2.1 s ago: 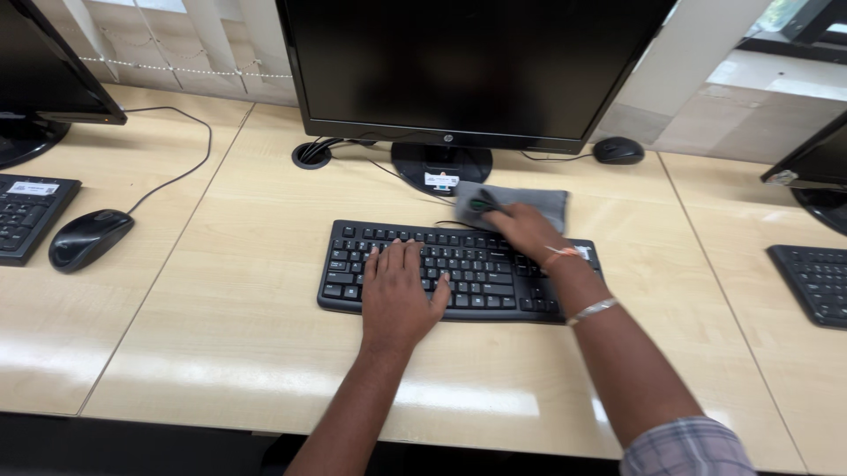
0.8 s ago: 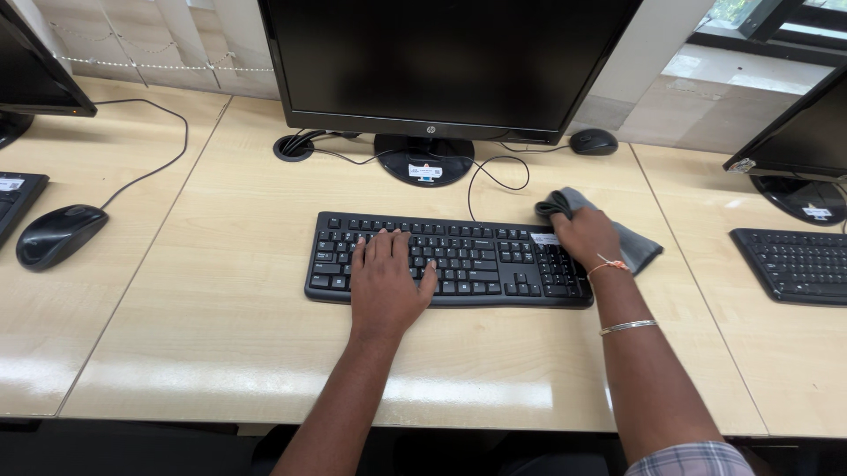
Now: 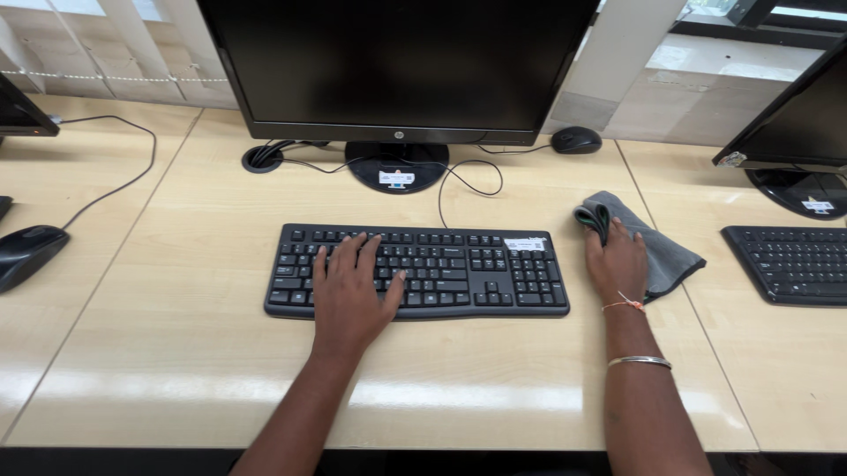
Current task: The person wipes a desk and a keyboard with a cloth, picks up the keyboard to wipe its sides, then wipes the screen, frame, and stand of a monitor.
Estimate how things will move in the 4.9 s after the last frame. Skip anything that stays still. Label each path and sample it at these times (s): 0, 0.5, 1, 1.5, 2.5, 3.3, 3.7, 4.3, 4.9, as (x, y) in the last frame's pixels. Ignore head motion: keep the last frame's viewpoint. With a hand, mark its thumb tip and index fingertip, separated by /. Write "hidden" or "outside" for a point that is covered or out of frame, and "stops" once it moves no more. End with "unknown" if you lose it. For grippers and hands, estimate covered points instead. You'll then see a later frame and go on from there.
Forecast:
black HP monitor: (397, 56) (397, 56) (397, 56) (397, 56) (397, 56) (397, 56) (397, 56) (382, 50) (361, 55)
thin black cable: (357, 161) (357, 161) (366, 181) (367, 189) (368, 196) (395, 185) stops
left hand: (397, 276)/(372, 241) (462, 188)/(446, 159) (435, 202)/(428, 183) (423, 203)/(425, 184) (430, 197)/(425, 189) (522, 189)/(502, 156) (419, 136)/(420, 137) (246, 80)/(240, 84) (223, 114)/(240, 161)

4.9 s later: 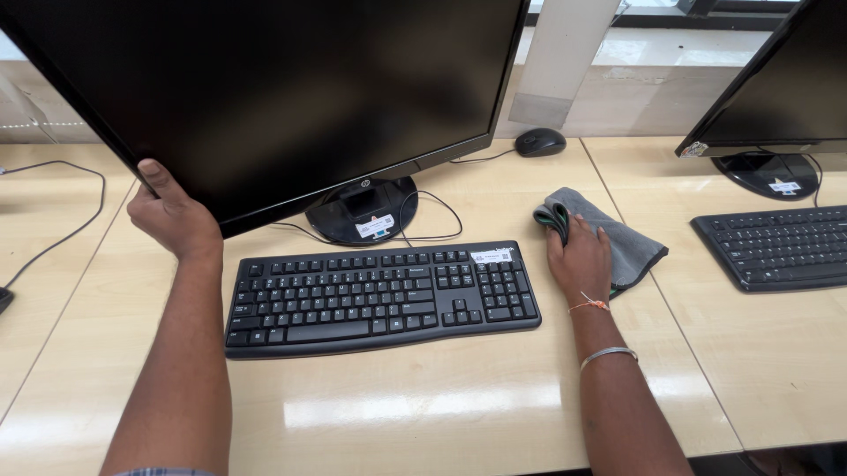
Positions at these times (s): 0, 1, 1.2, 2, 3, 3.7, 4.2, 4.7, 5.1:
grey cleaning cloth with green lining: (606, 242) (600, 240) (601, 240) (602, 239) outside outside outside outside outside
black HP monitor: (291, 86) (299, 96) (302, 97) (353, 90) (363, 104) (349, 100) (344, 97) (353, 103) (348, 95)
left hand: (148, 162)/(179, 206) (450, 170)/(431, 167) (442, 164)/(429, 162) (392, 226)/(398, 210) outside outside outside outside outside
right hand: (553, 228)/(567, 217) (549, 226)/(560, 218) (549, 227)/(560, 218) (554, 224)/(562, 225) outside outside outside outside outside

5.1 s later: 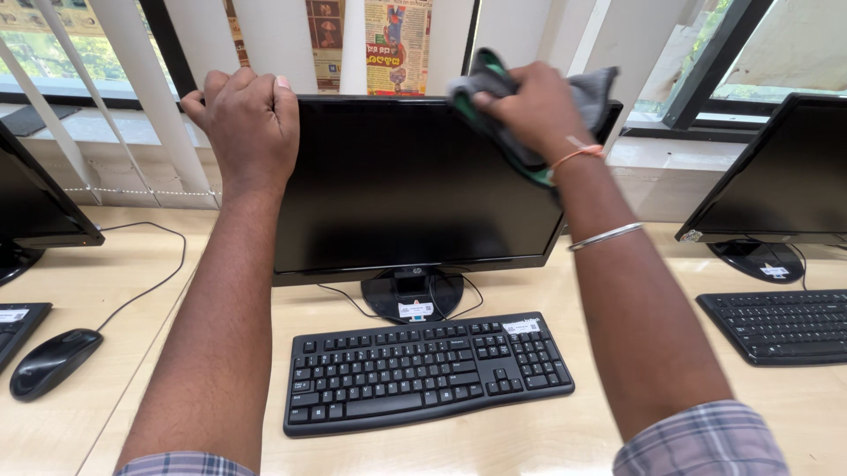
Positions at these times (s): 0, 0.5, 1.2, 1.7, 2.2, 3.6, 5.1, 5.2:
grey cleaning cloth with green lining: (540, 111) (544, 111) (383, 101) (568, 103) (592, 115) (544, 251) (367, 119) (363, 117)
right hand: (476, 101)/(496, 98) (470, 100)/(491, 94) (295, 111)/(322, 90) (497, 111)/(533, 96) (552, 110)/(586, 96) (547, 233)/(547, 232) (297, 153)/(287, 87) (299, 161)/(291, 87)

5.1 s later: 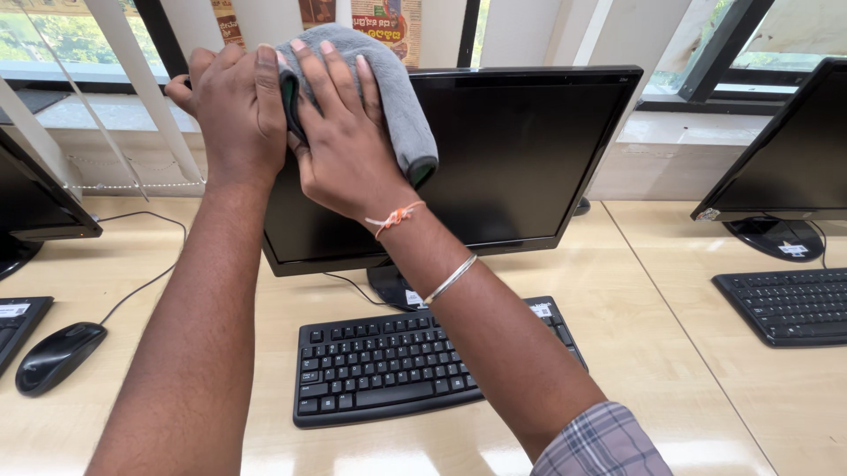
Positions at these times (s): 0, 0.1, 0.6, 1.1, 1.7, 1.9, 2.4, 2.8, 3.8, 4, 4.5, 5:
grey cleaning cloth with green lining: (371, 100) (366, 98) (376, 113) (384, 118) (411, 123) (363, 130) (255, 134) (263, 141) (307, 281) (296, 244) (263, 136) (307, 284)
left hand: (263, 58)/(278, 87) (275, 59)/(278, 87) (305, 70)/(291, 65) (331, 91)/(330, 73) (457, 113)/(417, 45) (399, 109)/(355, 68) (256, 100)/(208, 65) (232, 94)/(204, 93) (277, 264)/(270, 259) (260, 222)/(251, 211) (221, 106)/(184, 68) (275, 267)/(265, 255)
right hand: (298, 138)/(286, 67) (301, 147)/(290, 68) (437, 95)/(457, 80) (426, 112)/(445, 79) (468, 129)/(455, 81) (457, 131)/(450, 81) stops

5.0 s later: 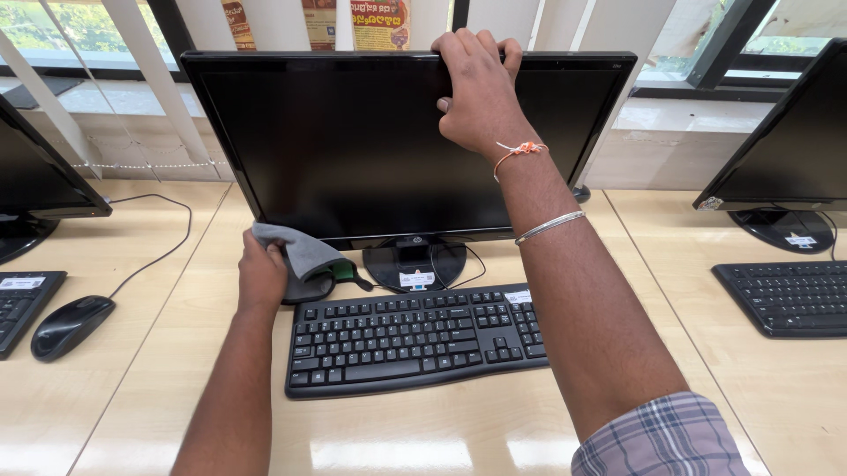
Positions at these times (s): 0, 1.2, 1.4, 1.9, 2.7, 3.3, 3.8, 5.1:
grey cleaning cloth with green lining: (304, 262) (500, 223) (429, 233) (335, 244) (457, 254) (470, 252) (445, 263) (500, 255)
left hand: (273, 244)/(264, 232) (321, 246)/(255, 217) (317, 246)/(262, 214) (277, 251)/(259, 217) (373, 276)/(366, 258) (409, 282)/(364, 255) (411, 286)/(364, 255) (383, 281)/(360, 253)
right hand: (448, 109)/(436, 60) (497, 249)/(478, 221) (429, 255)/(407, 227) (331, 268)/(306, 236) (450, 276)/(429, 252) (435, 262)/(442, 247) (443, 279)/(432, 259) (495, 270)/(489, 245)

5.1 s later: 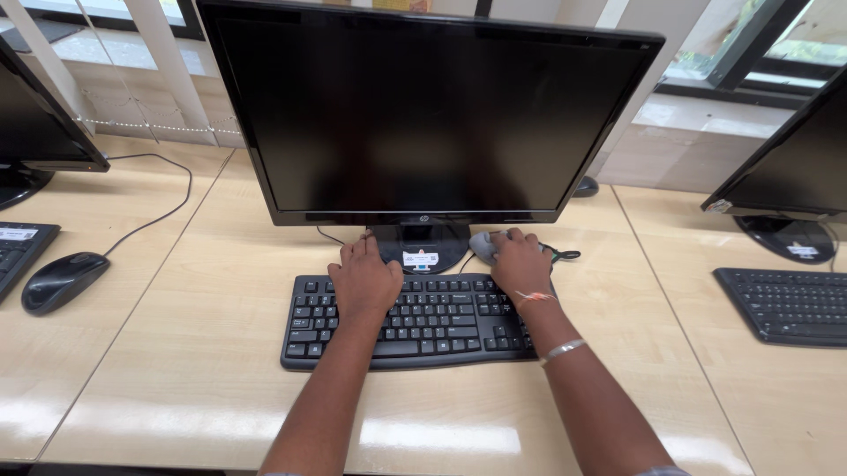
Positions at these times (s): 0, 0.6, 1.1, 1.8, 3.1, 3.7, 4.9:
grey cleaning cloth with green lining: (506, 247) (512, 250) (626, 254) (503, 258) (489, 254) (480, 249) (544, 251)
left hand: (386, 266)/(364, 236) (388, 266)/(368, 238) (390, 264)/(368, 235) (398, 267)/(367, 238) (388, 265)/(366, 238) (380, 262)/(367, 237) (410, 265)/(367, 237)
right hand: (500, 262)/(495, 236) (530, 248)/(552, 253) (673, 214)/(681, 216) (422, 258)/(410, 249) (408, 267)/(393, 248) (387, 240)/(384, 230) (450, 245)/(452, 227)

